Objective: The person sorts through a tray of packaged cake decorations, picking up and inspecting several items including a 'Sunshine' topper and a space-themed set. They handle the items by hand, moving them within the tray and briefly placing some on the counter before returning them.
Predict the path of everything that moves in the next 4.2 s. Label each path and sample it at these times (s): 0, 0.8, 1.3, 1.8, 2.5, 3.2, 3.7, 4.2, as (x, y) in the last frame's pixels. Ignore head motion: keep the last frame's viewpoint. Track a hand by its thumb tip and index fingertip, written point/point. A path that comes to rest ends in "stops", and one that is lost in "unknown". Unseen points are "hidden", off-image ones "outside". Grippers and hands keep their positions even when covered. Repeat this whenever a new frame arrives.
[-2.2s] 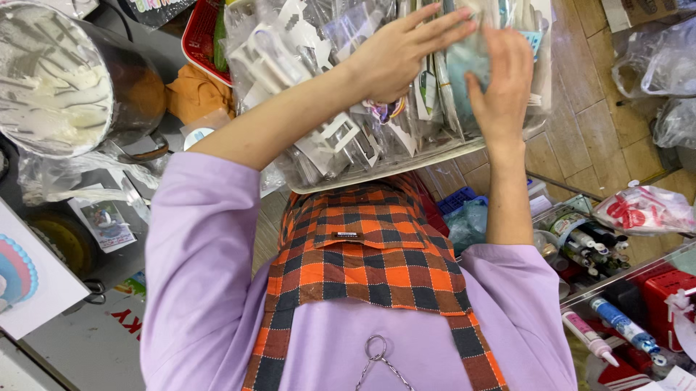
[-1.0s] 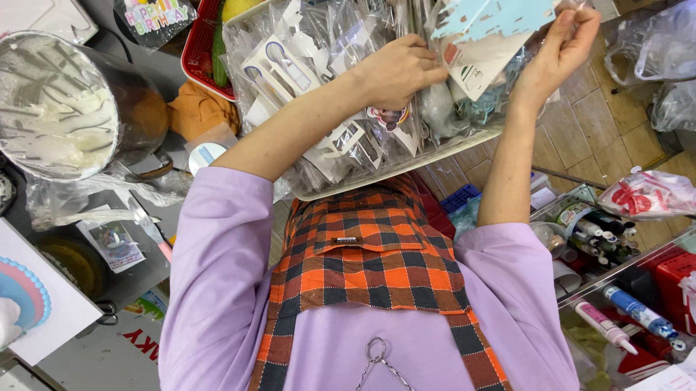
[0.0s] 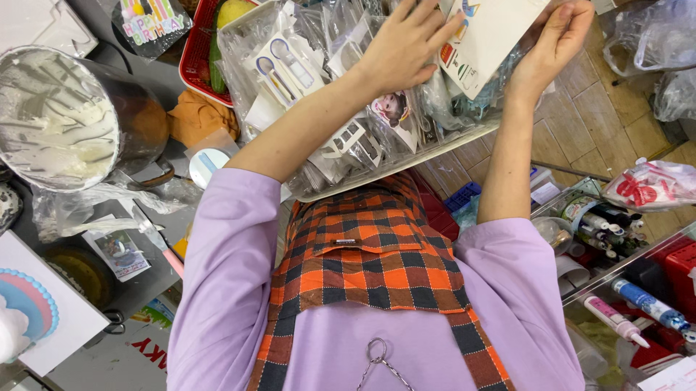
packet with light blue cutout: (449, 19) (404, 20) hidden hidden hidden hidden hidden hidden
bunch of white-backed decoration packets: (489, 39) (482, 35) (470, 44) (460, 47) (463, 49) (471, 58) (434, 55) hidden
left hand: (432, 63)/(458, 12) (406, 72)/(401, 72) (448, 45)/(473, 7) (400, 73)/(405, 67) (407, 72)/(436, 43) (417, 59)/(414, 55) (421, 71)/(433, 50) (468, 62)/(525, 24)
right hand: (572, 7)/(556, 15) (542, 12)/(536, 2) (396, 100)/(405, 77) (473, 73)/(491, 61) (490, 67)/(496, 42) (497, 68)/(502, 51) (465, 97)/(485, 83) (407, 116)/(440, 85)

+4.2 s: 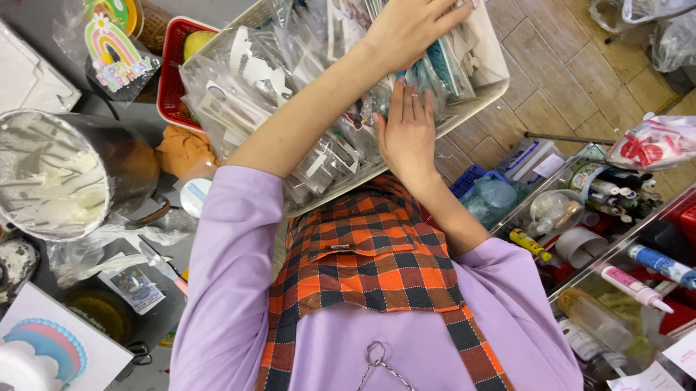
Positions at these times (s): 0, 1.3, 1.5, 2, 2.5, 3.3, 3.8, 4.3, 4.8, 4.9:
clear bag of Sunshine cake toppers: hidden hidden hidden hidden hidden hidden hidden outside (404, 49) (396, 55)
packet with pink house topper: hidden (440, 40) (433, 65) (440, 52) (458, 31) (488, 21) (488, 21) (488, 21) hidden hidden
left hand: (429, 51)/(473, 3) (409, 68)/(419, 35) (431, 24)/outside (410, 58)/(413, 46) (417, 11)/outside (446, 96)/(441, 92) (467, 82)/(464, 82) outside (349, 33)/(367, 13) (337, 49)/(347, 18)
right hand: (376, 115)/(402, 79) (433, 98)/(433, 82) (414, 106)/(415, 80) (467, 81)/(484, 56) (373, 103)/(414, 55) (509, 54)/(516, 50) (498, 54)/(502, 58) (508, 64)/(539, 46) (428, 81)/(425, 61) (419, 85)/(417, 67)

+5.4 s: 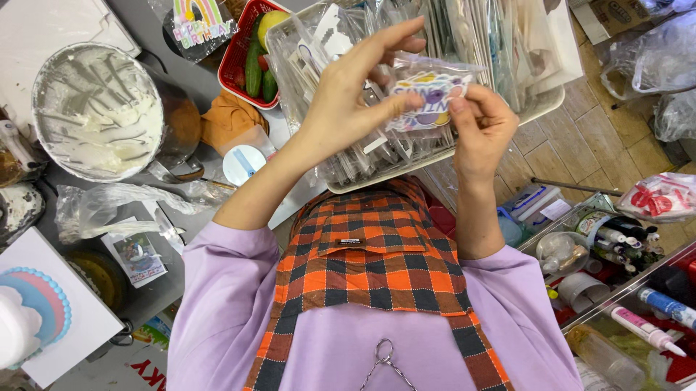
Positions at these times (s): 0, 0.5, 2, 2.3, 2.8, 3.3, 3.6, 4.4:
clear bag of Sunshine cake toppers: (430, 100) (414, 123) (397, 152) (406, 142) (409, 120) (401, 119) (395, 108) (385, 98)
left hand: (415, 102)/(416, 29) (410, 96)/(410, 82) (401, 130)/(390, 131) (390, 140)/(410, 104) (336, 110)/(310, 51) (356, 108)/(355, 87) (330, 94)/(343, 90) (363, 85)/(367, 72)
right hand: (456, 100)/(455, 89) (437, 117)/(440, 113) (421, 111)/(386, 110) (422, 128)/(393, 96) (427, 117)/(434, 74) (419, 117)/(430, 68) (419, 97)/(433, 57) (406, 87)/(416, 56)

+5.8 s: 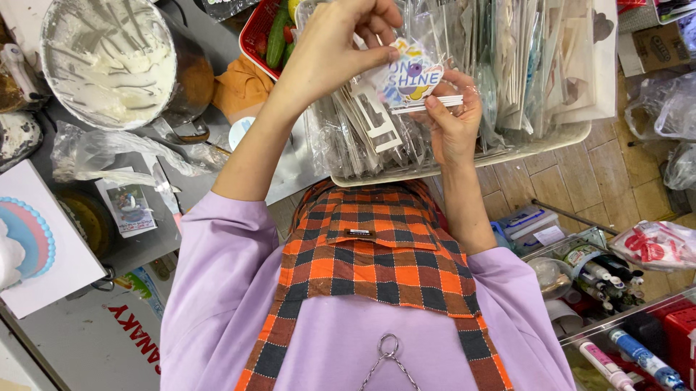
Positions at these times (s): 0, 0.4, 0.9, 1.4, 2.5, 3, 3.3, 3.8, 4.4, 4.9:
clear bag of Sunshine cake toppers: (413, 78) (407, 86) (412, 85) (422, 85) (424, 86) (414, 86) (416, 84) (433, 81) stops
blue car topper: hidden hidden hidden hidden hidden hidden hidden hidden (407, 38) (345, 66)
pastel balloon topper: hidden hidden (384, 42) (372, 14) hidden hidden hidden hidden hidden hidden
left hand: (391, 48)/(387, 25) (385, 25)/(391, 2) (387, 41)/(398, 8) (345, 1)/outside (382, 57)/(384, 42) (407, 76)/(394, 37) (412, 61)/(401, 48) (394, 77)/(403, 64) (390, 33)/(380, 26) (351, 50)/(351, 47)
right hand: (429, 97)/(443, 69) (427, 98)/(441, 69) (435, 96)/(446, 68) (442, 94)/(456, 70) (442, 92)/(455, 66) (438, 93)/(448, 69) (441, 91)/(447, 66) (447, 93)/(457, 71) (458, 89)/(470, 68) (456, 91)/(466, 69)

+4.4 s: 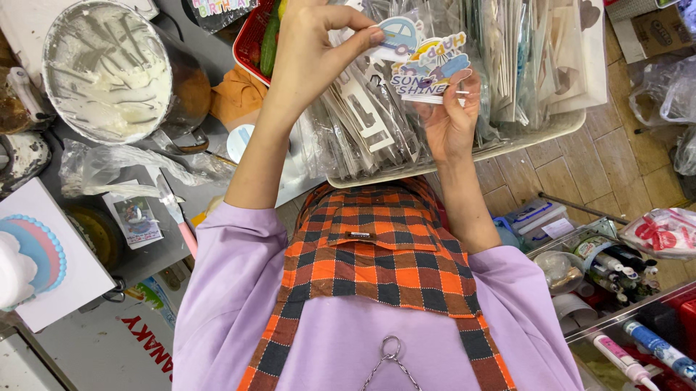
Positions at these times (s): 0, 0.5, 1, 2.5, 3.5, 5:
clear bag of Sunshine cake toppers: (427, 76) (428, 78) (452, 79) (444, 81) (435, 85) (419, 85)
blue car topper: (396, 38) (333, 69) hidden hidden (390, 61) (388, 48)
left hand: (379, 34)/(369, 27) (339, 53)/(339, 50) (424, 105)/(431, 85) (427, 87)/(428, 73) (410, 65)/(404, 55) (413, 64)/(411, 40)
right hand: (452, 86)/(463, 65) (451, 88)/(459, 66) (458, 94)/(472, 72) (460, 94)/(463, 74) (453, 88)/(464, 73) (455, 67)/(451, 65)

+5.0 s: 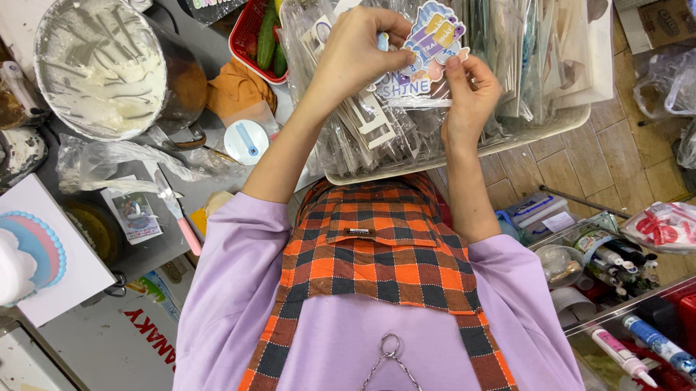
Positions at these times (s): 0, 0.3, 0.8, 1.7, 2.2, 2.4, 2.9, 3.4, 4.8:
clear bag of Sunshine cake toppers: (415, 80) (413, 83) (413, 73) (423, 71) (425, 72) (428, 73) (420, 68) (399, 55) (405, 70)
blue car topper: (383, 42) (391, 46) (366, 35) hidden hidden hidden hidden (268, 72) (218, 150)
blue, purple and yellow text banner topper: (440, 41) (437, 48) (461, 45) (478, 36) (494, 36) (505, 43) (506, 61) (335, 37) hidden
left hand: (409, 58)/(407, 33) (420, 73)/(408, 41) (402, 37)/(400, 27) (406, 63)/(391, 45) (418, 38)/(393, 38) (411, 29)/(396, 30) (415, 7)/(414, 4) (328, 64)/(312, 39) (304, 109)/(290, 97)
right hand: (453, 61)/(449, 59) (441, 60)/(442, 62) (472, 56)/(456, 60) (484, 51)/(466, 51) (501, 49)/(486, 49) (513, 56)/(498, 55) (509, 63)/(496, 71) (448, 76)/(442, 68) (443, 52)/(461, 38)

